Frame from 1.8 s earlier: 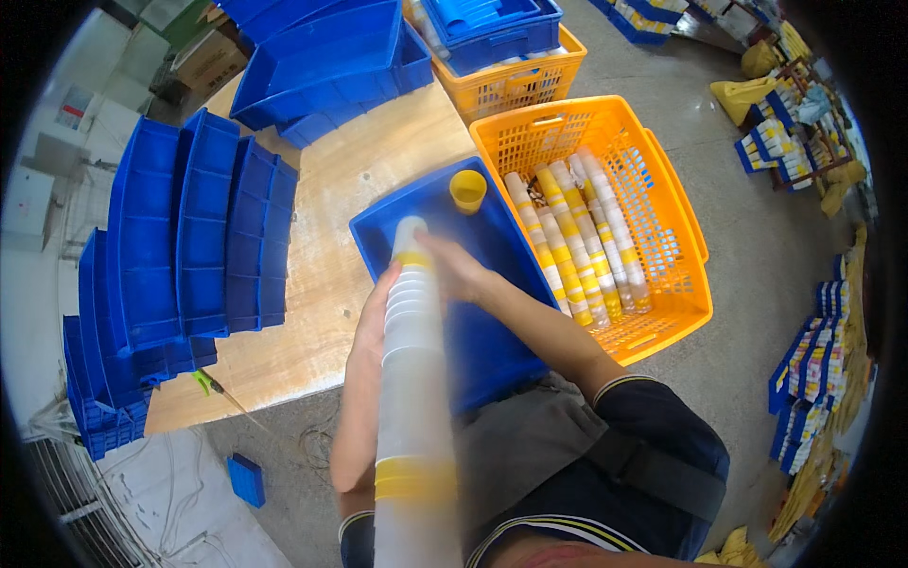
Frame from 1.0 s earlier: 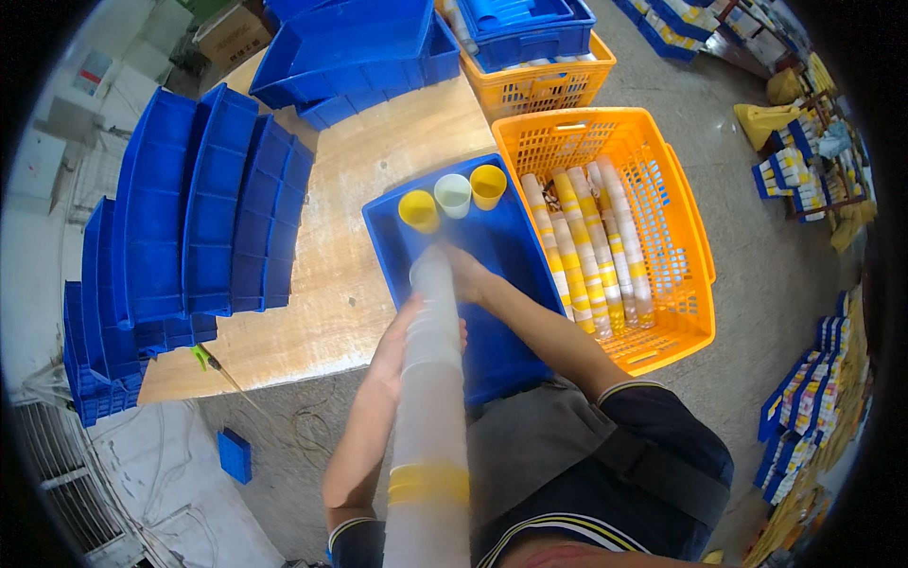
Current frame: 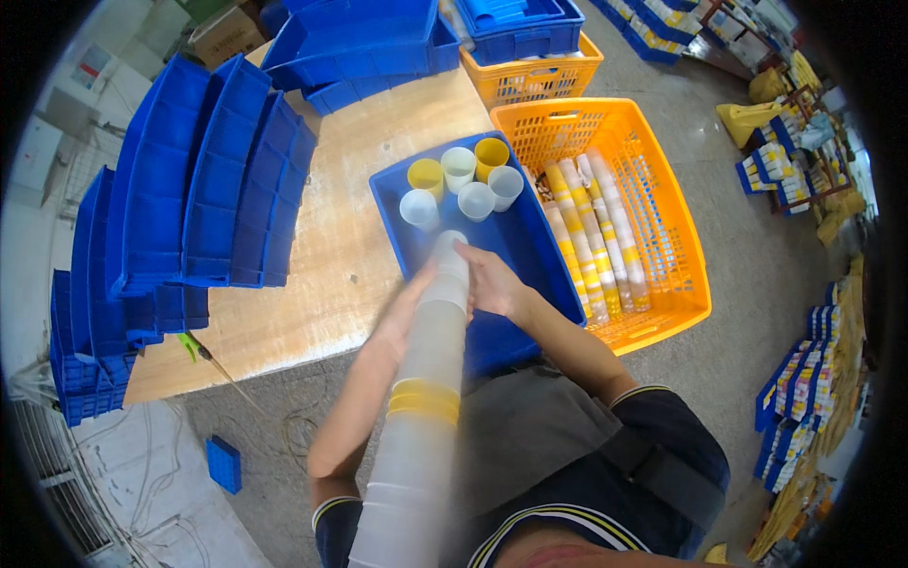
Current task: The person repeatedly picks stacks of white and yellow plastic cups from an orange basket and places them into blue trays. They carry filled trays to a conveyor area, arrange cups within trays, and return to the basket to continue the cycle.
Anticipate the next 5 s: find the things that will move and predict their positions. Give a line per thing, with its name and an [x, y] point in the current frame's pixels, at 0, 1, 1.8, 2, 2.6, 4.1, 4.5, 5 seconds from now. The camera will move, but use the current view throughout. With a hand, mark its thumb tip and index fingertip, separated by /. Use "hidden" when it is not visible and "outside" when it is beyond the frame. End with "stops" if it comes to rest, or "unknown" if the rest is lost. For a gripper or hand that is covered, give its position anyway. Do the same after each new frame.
stack of white and yellow cups: [428, 376] [422, 386] [413, 400] [407, 397] [427, 387] [437, 384] [437, 383] [393, 387]
left hand: [429, 257]/[461, 279] [431, 280]/[470, 295] [425, 325]/[454, 344] [403, 320]/[443, 330] [437, 321]/[464, 347] [433, 360]/[448, 375] [440, 353]/[458, 369] [374, 398]/[412, 370]
right hand: [460, 238]/[438, 264] [506, 241]/[469, 257] [469, 272]/[442, 280] [459, 278]/[436, 286] [511, 271]/[479, 281] [527, 297]/[497, 298] [511, 302]/[481, 314] [496, 318]/[470, 339]

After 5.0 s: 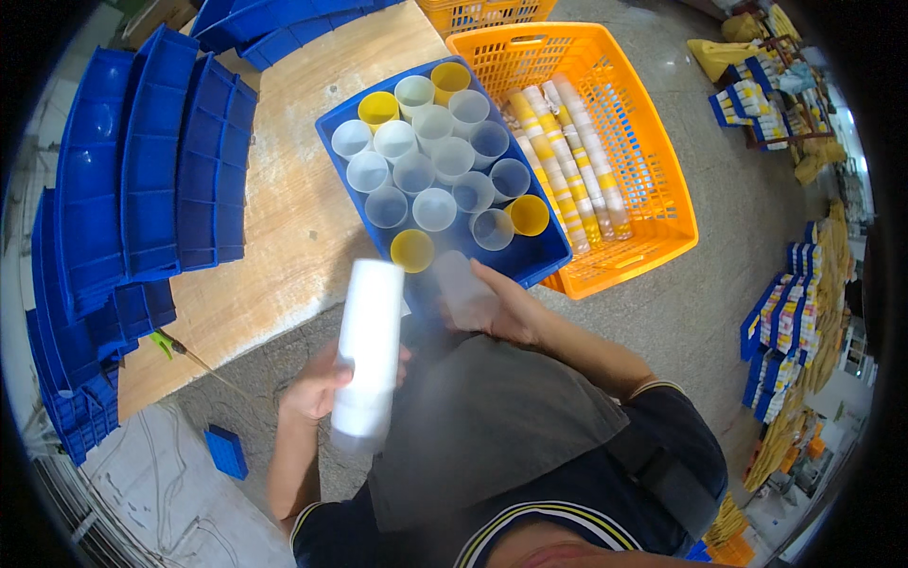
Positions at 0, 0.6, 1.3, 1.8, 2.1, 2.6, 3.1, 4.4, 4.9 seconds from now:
stack of white and yellow cups: [369, 352] [433, 338] [435, 323] [444, 311] [381, 332] [375, 316] [454, 286] hidden hidden
blue plastic tray: [443, 187] [443, 187] [443, 187] [443, 187] [443, 187] [443, 187] [443, 187] [415, 416] [424, 431]
left hand: [349, 371]/[387, 328] [415, 365]/[415, 303] [402, 334]/[408, 308] [414, 317]/[422, 292] [355, 336]/[351, 319] [344, 320]/[347, 301] [376, 329]/[353, 303] [418, 443]/[416, 434] [460, 417]/[466, 411]
right hand: [473, 258]/[447, 283] [469, 323]/[446, 293] [538, 263]/[561, 210] [482, 310]/[467, 268] [514, 281]/[521, 227] [486, 302]/[480, 250] [449, 322]/[444, 242] [372, 338]/[356, 319] [437, 383]/[425, 380]

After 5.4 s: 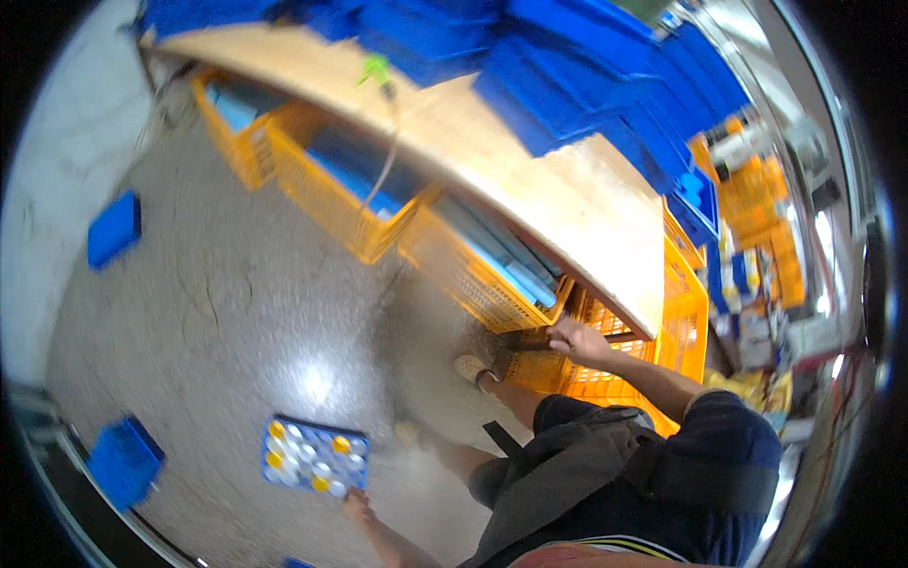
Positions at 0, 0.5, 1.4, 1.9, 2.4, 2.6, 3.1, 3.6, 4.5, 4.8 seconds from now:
blue plastic tray: [650, 149] [665, 126] [629, 252] [567, 243] [673, 175] [640, 186] [641, 268] stops
stack of white and yellow cups: [648, 363] [648, 363] [648, 363] [617, 364] [622, 361] [647, 356] [682, 273] [602, 176] [637, 274] [637, 275]
left hand: [347, 485]/[349, 485] [430, 318]/[422, 319] [606, 219]/[594, 202] [566, 204]/[568, 172] [646, 203]/[653, 214] [633, 222]/[628, 228] [645, 211]/[631, 183] [665, 167]/[669, 189] [678, 220]/[678, 244] [672, 217]/[674, 243]
right hand: [556, 344]/[554, 329] [650, 167]/[664, 158] [647, 273]/[651, 274] [605, 413]/[613, 420] [608, 394]/[612, 405] [639, 379]/[642, 391] [684, 357]/[694, 352] [727, 250]/[724, 235] [674, 236]/[650, 227] [664, 229]/[647, 224]

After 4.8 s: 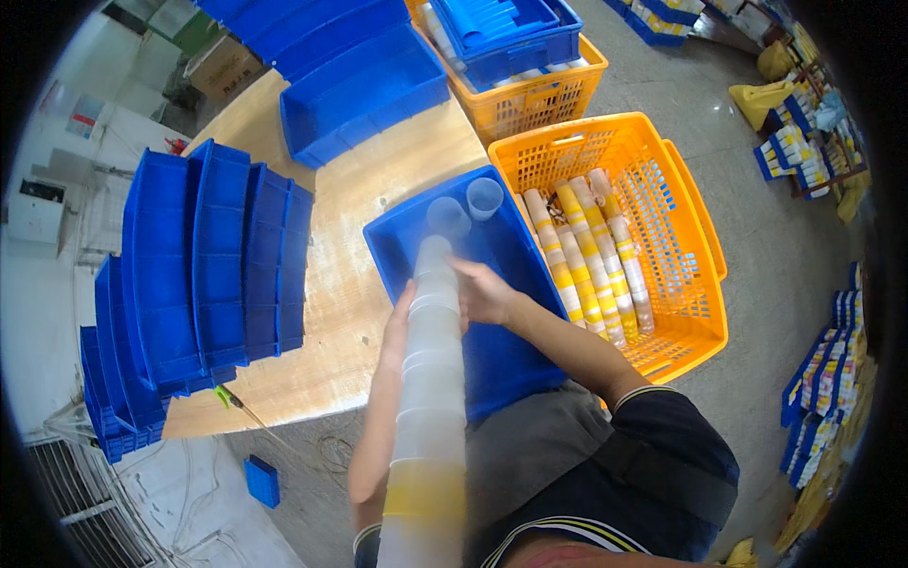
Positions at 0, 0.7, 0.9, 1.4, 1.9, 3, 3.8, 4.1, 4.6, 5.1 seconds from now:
stack of white and yellow cups: [431, 398] [418, 423] [433, 425] [425, 439] [408, 454] [415, 466] [432, 437] [474, 448] [428, 462] [407, 470]
left hand: [409, 277]/[452, 286] [410, 300]/[446, 312] [433, 297]/[468, 310] [414, 315]/[453, 321] [397, 330]/[439, 336] [417, 346]/[463, 355] [394, 376]/[443, 390] [414, 373]/[458, 392] [395, 387]/[442, 403] [386, 414]/[424, 430]
right hand: [446, 236]/[422, 262] [443, 253]/[426, 273] [492, 233]/[462, 255] [445, 286]/[428, 307] [446, 256]/[422, 275] [483, 288]/[455, 306] [443, 320]/[429, 330] [495, 309]/[468, 321] [436, 346]/[423, 348] [460, 346]/[439, 358]

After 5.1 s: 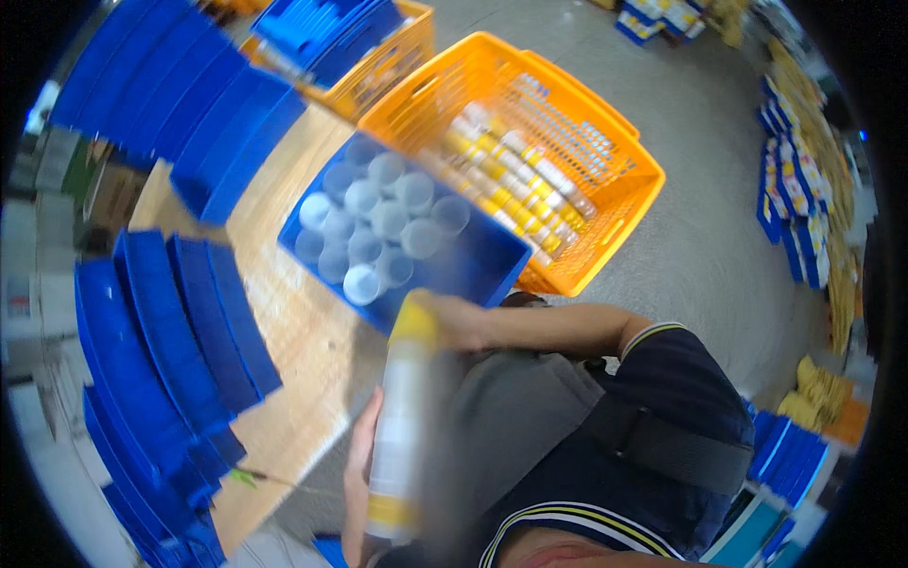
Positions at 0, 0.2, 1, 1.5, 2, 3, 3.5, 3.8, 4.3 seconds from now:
stack of white and yellow cups: [403, 419] [396, 418] [442, 381] [441, 391] [461, 357] [421, 377] [447, 366] [387, 403] [376, 431]
left hand: [370, 390]/[415, 389] [362, 397]/[400, 380] [410, 362]/[449, 354] [410, 397]/[449, 386] [465, 393]/[437, 354] [408, 392]/[391, 378] [412, 385]/[406, 367] [365, 424]/[349, 412] [370, 447]/[351, 429]
right hand: [410, 299]/[400, 322] [412, 282]/[394, 309] [444, 283]/[433, 304] [423, 337]/[420, 360] [478, 349]/[447, 333] [497, 278]/[485, 233] [476, 332]/[445, 310] [458, 324]/[433, 259] [435, 335]/[402, 296]

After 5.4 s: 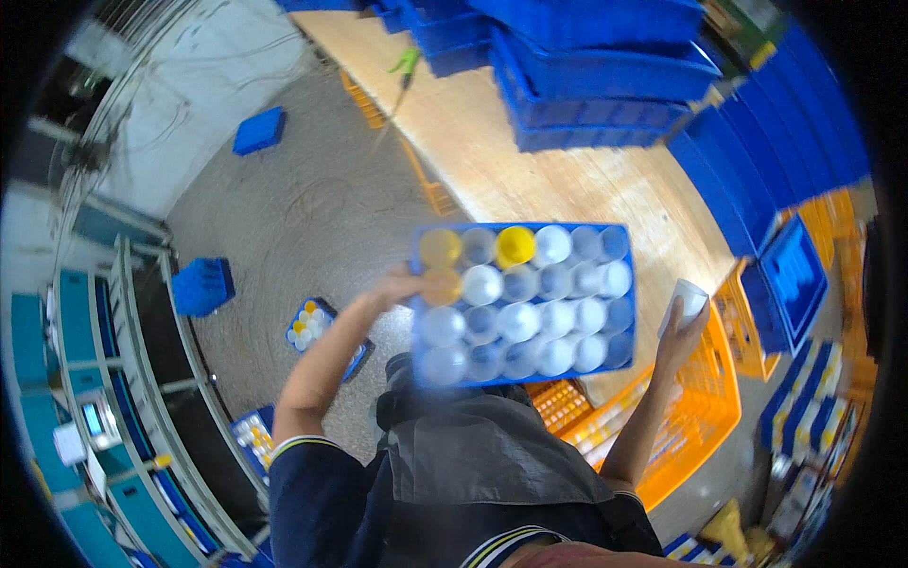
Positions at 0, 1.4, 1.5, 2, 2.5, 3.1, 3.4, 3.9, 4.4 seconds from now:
blue plastic tray: [522, 304] [287, 275] [291, 273] [294, 284] [291, 278] [285, 280] [282, 280] [281, 285] [277, 289]
green air blow gun: [406, 62] [263, 194] [267, 227] [260, 204] [239, 182] [226, 218] [216, 240] [259, 232] [246, 194]
left hand: [443, 289]/[436, 276] [292, 319]/[283, 342] [296, 317]/[286, 341] [306, 328]/[305, 350] [309, 336]/[314, 343] [300, 319]/[290, 348] [292, 310]/[283, 343] [292, 328]/[295, 353] [301, 342]/[308, 351]
right hand: [678, 298]/[704, 295] [302, 188]/[307, 189] [304, 220]/[309, 213] [288, 199]/[302, 189] [261, 177]/[276, 169] [259, 215]/[270, 204] [254, 238]/[263, 227] [294, 228]/[302, 216] [268, 190]/[281, 180]

